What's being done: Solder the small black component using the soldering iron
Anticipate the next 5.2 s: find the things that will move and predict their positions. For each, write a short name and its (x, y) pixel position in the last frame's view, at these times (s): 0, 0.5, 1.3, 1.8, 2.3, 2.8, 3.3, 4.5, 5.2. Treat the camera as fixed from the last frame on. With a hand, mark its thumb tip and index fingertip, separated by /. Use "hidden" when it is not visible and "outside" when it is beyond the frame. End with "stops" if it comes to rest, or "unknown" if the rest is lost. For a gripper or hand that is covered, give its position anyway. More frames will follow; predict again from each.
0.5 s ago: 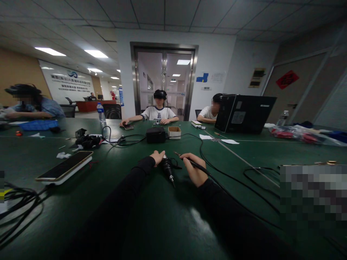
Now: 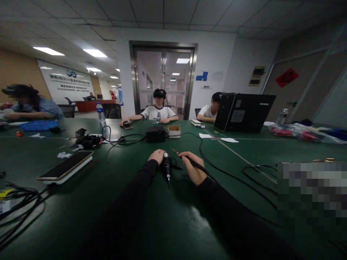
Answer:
left hand: (163, 152)/(166, 154) (165, 151)/(165, 147) (165, 152)/(165, 148) (166, 152)/(166, 148) (165, 152)/(166, 148) (165, 152)/(165, 148) (165, 152)/(165, 148) (160, 149)/(157, 144) (171, 166)/(166, 149)
right hand: (184, 157)/(179, 157) (180, 158)/(175, 159) (178, 160)/(172, 159) (178, 160)/(173, 159) (177, 161)/(172, 160) (179, 160)/(173, 159) (178, 160)/(173, 160) (182, 157)/(177, 157) (183, 157)/(179, 156)

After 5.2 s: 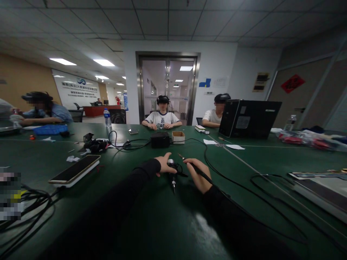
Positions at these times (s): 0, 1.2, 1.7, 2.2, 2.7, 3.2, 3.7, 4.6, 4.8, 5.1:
black cylindrical component with silver motor end: (172, 172) hidden hidden (107, 202) (150, 185) (175, 171) stops
right hand: (189, 164)/(184, 163) (188, 164)/(183, 164) (187, 165)/(182, 165) (183, 158)/(177, 158) (182, 165)/(177, 166) (188, 164)/(184, 164) (188, 164)/(183, 164) (187, 164)/(183, 163) stops

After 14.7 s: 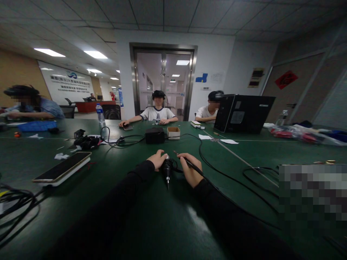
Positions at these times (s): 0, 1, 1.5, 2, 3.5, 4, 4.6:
black cylindrical component with silver motor end: (168, 169) (97, 191) (94, 196) (89, 201) (166, 168) stops
left hand: (168, 156)/(164, 153) (100, 195)/(108, 173) unknown

